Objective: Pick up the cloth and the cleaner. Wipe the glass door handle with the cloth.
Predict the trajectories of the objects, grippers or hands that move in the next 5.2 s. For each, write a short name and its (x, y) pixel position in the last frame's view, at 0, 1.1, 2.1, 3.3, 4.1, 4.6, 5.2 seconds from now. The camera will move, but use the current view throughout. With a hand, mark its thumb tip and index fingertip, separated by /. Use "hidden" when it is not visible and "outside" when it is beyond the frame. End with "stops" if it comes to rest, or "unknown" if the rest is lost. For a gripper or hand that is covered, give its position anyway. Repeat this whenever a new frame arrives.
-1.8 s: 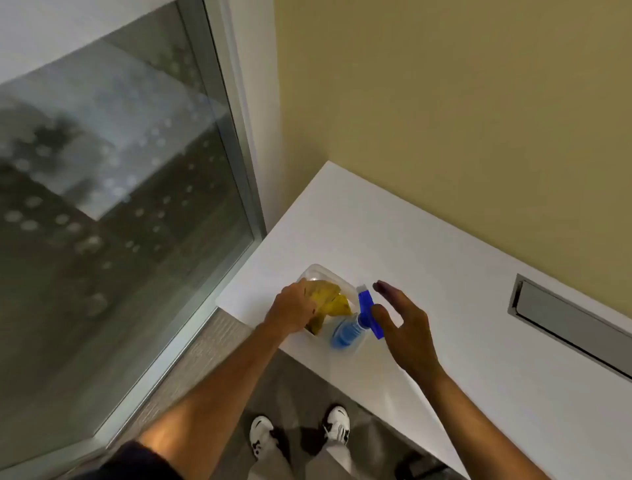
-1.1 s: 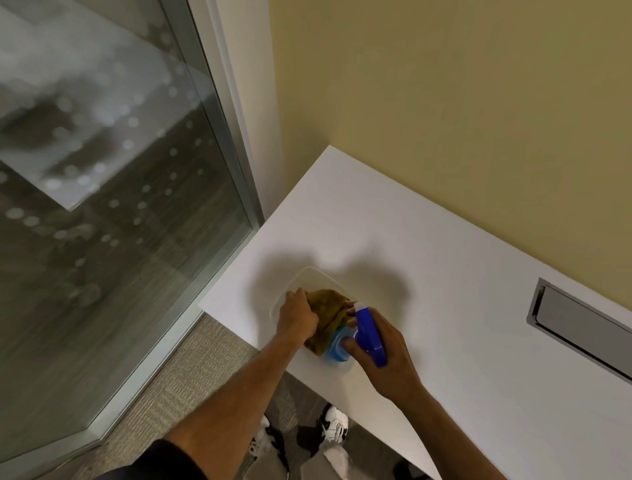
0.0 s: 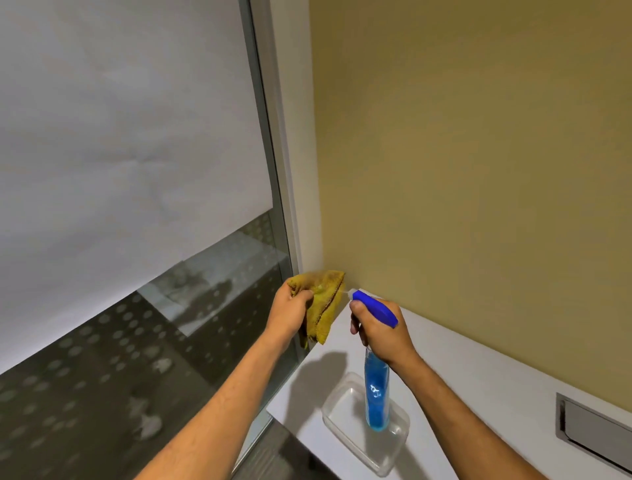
yellow cloth: (321, 302) (323, 285) (325, 390) outside outside outside outside
blue cleaner spray bottle: (375, 366) (392, 359) (375, 402) outside hidden hidden hidden
left hand: (309, 292)/(312, 280) (311, 272)/(310, 262) (312, 387)/(312, 375) outside outside outside outside
right hand: (353, 302)/(352, 323) (365, 286)/(363, 306) (357, 389)/(368, 371) outside outside outside outside

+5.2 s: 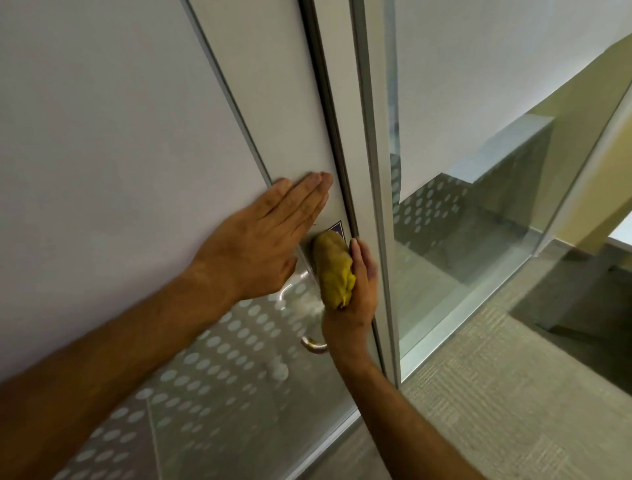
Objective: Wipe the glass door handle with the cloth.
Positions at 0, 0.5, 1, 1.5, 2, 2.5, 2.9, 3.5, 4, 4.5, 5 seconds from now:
yellow cloth: (333, 269) (319, 256) (356, 309) (360, 311) (337, 262) (372, 291) (301, 378) (358, 316) (367, 331) (330, 319) (325, 331)
left hand: (303, 244)/(325, 179) (314, 250)/(325, 179) (313, 264)/(324, 178) (315, 264)/(325, 177) (317, 261)/(327, 178) (315, 265)/(325, 178) (312, 264)/(325, 177) stops
right hand: (329, 269)/(354, 243) (319, 254)/(332, 229) (361, 316)/(355, 288) (365, 324)/(367, 292) (335, 271)/(354, 238) (376, 306)/(382, 268) (290, 411)/(279, 368) (355, 323)/(366, 296) (352, 328)/(361, 325) (299, 333)/(321, 325) (314, 341)/(343, 321)

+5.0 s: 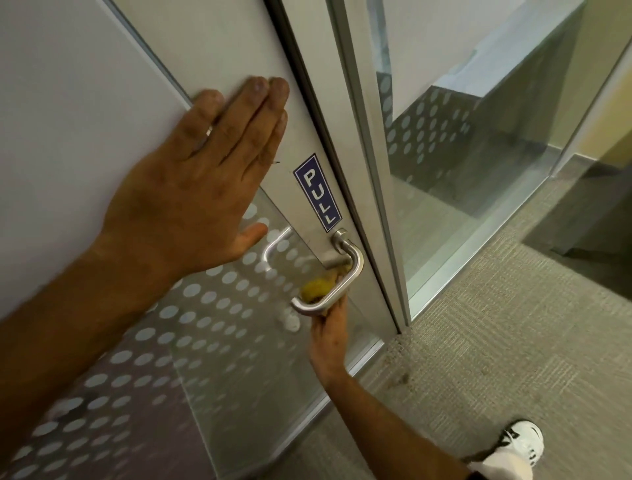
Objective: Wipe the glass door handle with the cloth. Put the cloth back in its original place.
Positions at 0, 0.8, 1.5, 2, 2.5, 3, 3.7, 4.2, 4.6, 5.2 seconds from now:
yellow cloth: (320, 287) (366, 279) (335, 284) (365, 271) (363, 261) (280, 229) (344, 277) (391, 291) outside outside
left hand: (275, 215)/(278, 93) (280, 215)/(277, 90) (280, 213)/(275, 87) (282, 216)/(275, 87) (282, 217)/(279, 88) (272, 194)/(280, 99) (279, 228)/(270, 96) (388, 295)/(379, 184) outside outside
right hand: (308, 299)/(339, 274) (372, 278)/(374, 266) (332, 311)/(333, 272) (365, 264)/(360, 258) (356, 268)/(353, 248) (279, 250)/(286, 211) (349, 290)/(344, 258) (403, 272)/(380, 258) outside outside

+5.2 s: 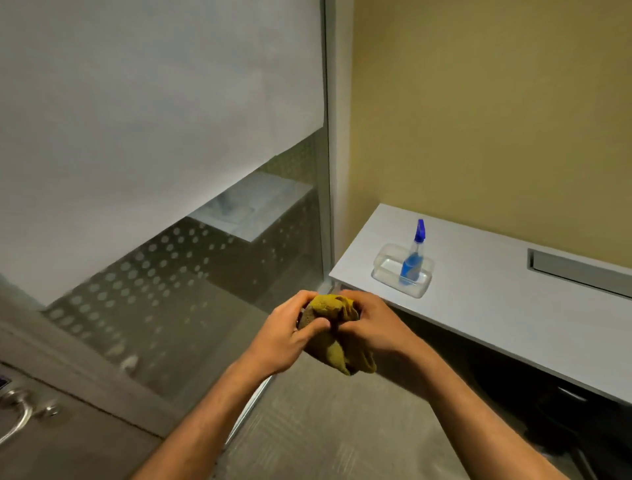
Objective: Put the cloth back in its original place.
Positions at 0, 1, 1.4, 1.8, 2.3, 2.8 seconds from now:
yellow cloth: (335, 330) (389, 229) (394, 216) (399, 232) (389, 260) (392, 265)
left hand: (330, 322)/(328, 306) (393, 231)/(386, 220) (395, 222)/(390, 212) (400, 227)/(396, 231) (398, 264)/(395, 258) (394, 270)/(392, 268)
right hand: (332, 326)/(323, 313) (386, 229)/(382, 216) (399, 211)/(391, 205) (436, 197)/(430, 193) (440, 232)/(431, 224) (418, 255)/(419, 235)

